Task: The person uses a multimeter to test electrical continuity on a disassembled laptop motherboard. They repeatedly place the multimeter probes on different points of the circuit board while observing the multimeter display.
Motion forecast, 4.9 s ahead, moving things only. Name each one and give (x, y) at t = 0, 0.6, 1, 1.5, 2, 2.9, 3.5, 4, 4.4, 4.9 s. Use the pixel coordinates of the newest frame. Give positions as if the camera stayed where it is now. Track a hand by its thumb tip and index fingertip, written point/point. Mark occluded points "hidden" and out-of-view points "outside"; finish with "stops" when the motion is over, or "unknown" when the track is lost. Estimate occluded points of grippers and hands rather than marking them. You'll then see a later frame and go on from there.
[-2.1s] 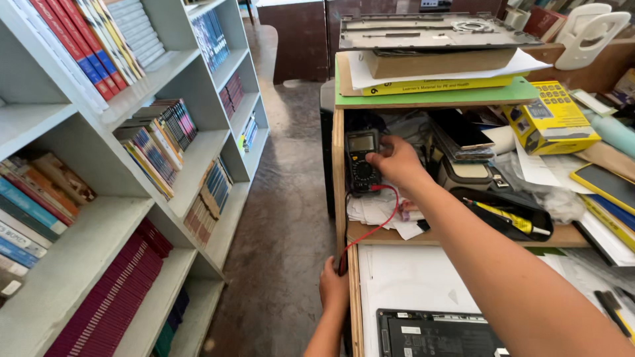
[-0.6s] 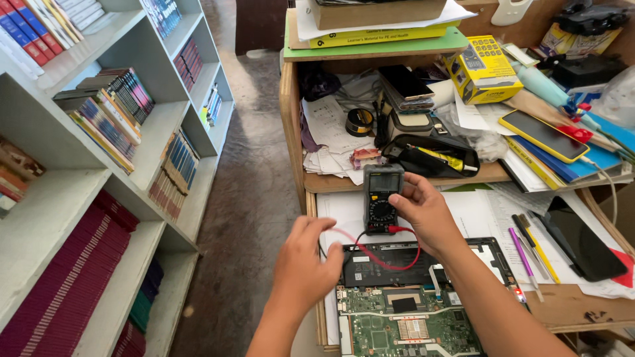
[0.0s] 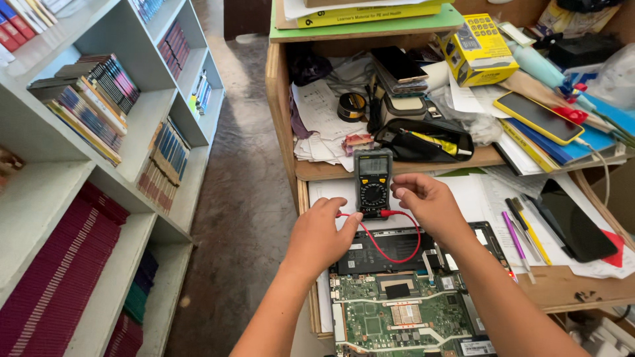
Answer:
red test probe with lead: (347, 215) (328, 223) (285, 272) (290, 329) outside outside (332, 352) outside outside (314, 356)
black test probe with lead: hidden hidden (289, 283) (295, 330) (355, 341) outside (349, 325) (405, 339) (371, 336) (308, 348)
left hand: (358, 215)/(345, 204) (330, 227)/(328, 218) (272, 237)/(266, 221) (277, 239)/(268, 225) (267, 227)/(259, 220) outside (339, 347)/(346, 326) outside/(325, 350) outside (327, 356)/(329, 340)
right hand: (399, 191)/(394, 181) (399, 201)/(392, 196) (376, 283)/(369, 271) outside/(281, 324) (371, 349)/outside outside (348, 348)/(338, 336) (384, 350)/(380, 340) outside/(374, 317) outside/(306, 349)

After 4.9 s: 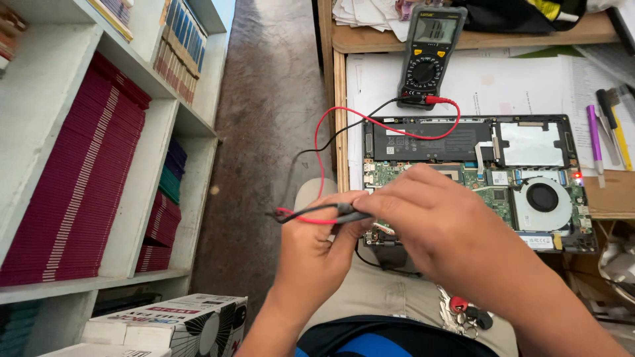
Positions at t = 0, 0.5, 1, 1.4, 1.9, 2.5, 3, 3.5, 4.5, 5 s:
red test probe with lead: (355, 215) (425, 275) (404, 264) (377, 312) (362, 312) (377, 287) (442, 268) (421, 267) (410, 261) (409, 260)
black test probe with lead: (349, 207) (324, 219) (324, 235) (368, 296) (361, 295) (346, 285) (296, 223) (324, 237) (329, 230) (331, 228)
left hand: (368, 218)/(370, 205) (340, 219)/(346, 213) (346, 238)/(355, 234) (365, 286)/(377, 256) (314, 327)/(324, 312) (343, 284)/(356, 275) (281, 228)/(281, 211) (333, 239)/(332, 235) (342, 230)/(349, 220) (345, 228)/(352, 219)
right hand: (386, 217)/(350, 204) (425, 294)/(425, 286) (409, 291)/(406, 283) (377, 294)/(369, 270) (369, 297)/(360, 285) (374, 292)/(361, 287) (435, 282)/(425, 263) (405, 260)/(419, 256) (393, 261)/(398, 255) (392, 260)/(397, 256)

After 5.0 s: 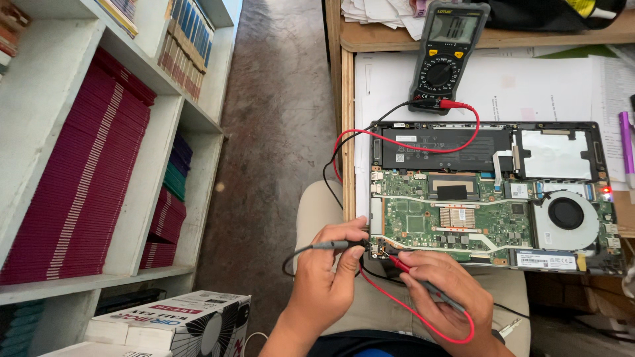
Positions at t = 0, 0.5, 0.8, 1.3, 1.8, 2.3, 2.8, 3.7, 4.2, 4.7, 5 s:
black test probe with lead: (339, 245) (348, 237) (350, 239) (349, 240) (347, 239) (349, 239) (354, 252) (356, 256) (359, 248) stops
left hand: (355, 246)/(362, 235) (363, 246)/(367, 237) (364, 247)/(369, 238) (363, 248)/(368, 238) (366, 243)/(371, 237) (364, 244)/(370, 237) (366, 253)/(372, 243) stops

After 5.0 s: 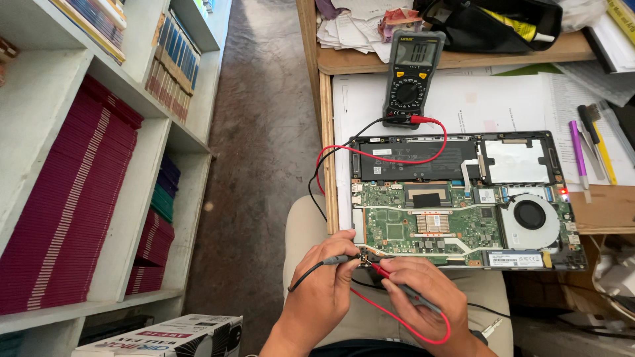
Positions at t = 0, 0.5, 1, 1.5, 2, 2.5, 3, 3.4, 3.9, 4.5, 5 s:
red test probe with lead: (401, 285) (404, 284) (398, 293) (392, 295) (395, 304) stops
right hand: (385, 284)/(387, 280) (389, 284)/(392, 278) (385, 286)/(385, 284) (383, 293)/(377, 285) stops

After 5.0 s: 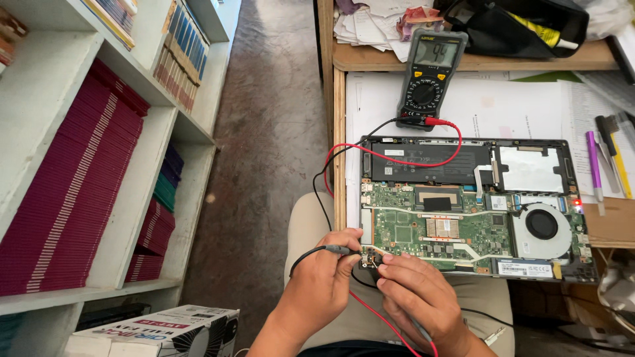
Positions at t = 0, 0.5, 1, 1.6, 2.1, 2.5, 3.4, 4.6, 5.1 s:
red test probe with lead: (405, 307) (404, 308) (389, 279) stops

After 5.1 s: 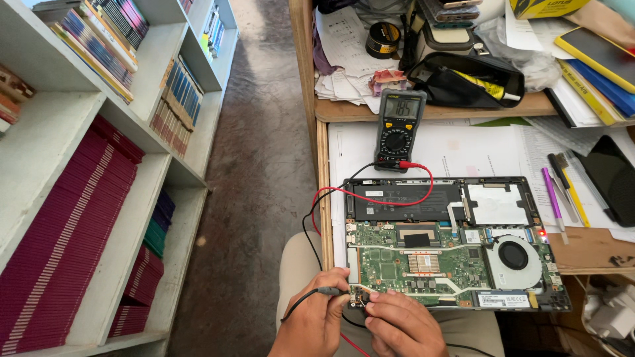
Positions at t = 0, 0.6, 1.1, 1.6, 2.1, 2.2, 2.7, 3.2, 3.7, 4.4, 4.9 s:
red test probe with lead: (373, 317) (381, 326) (388, 345) (391, 345) (395, 346) (395, 346) (396, 346) (394, 346) (391, 338) (378, 314) (379, 314)
black test probe with lead: (332, 292) (331, 289) (324, 275) (328, 276) (330, 276) (330, 274) (335, 274) (338, 274) (339, 270) (343, 270) (337, 270)
left hand: (343, 293)/(347, 290) (339, 294)/(345, 289) (337, 283)/(343, 288) (343, 286)/(347, 281) (344, 286)/(347, 283) (345, 286)/(348, 283) (348, 286)/(351, 284) (349, 286)/(351, 285) (351, 283)/(353, 283) (355, 277)/(354, 278) (354, 276)/(355, 277)
right hand: (373, 328)/(367, 323) (372, 337)/(368, 327) (370, 333)/(366, 326) (371, 333)/(368, 325) (375, 330)/(370, 325) (376, 329)/(371, 325) (377, 329)/(371, 325) (374, 331)/(371, 325) (378, 334)/(371, 325) (368, 318)/(369, 316) (379, 315)/(372, 318)

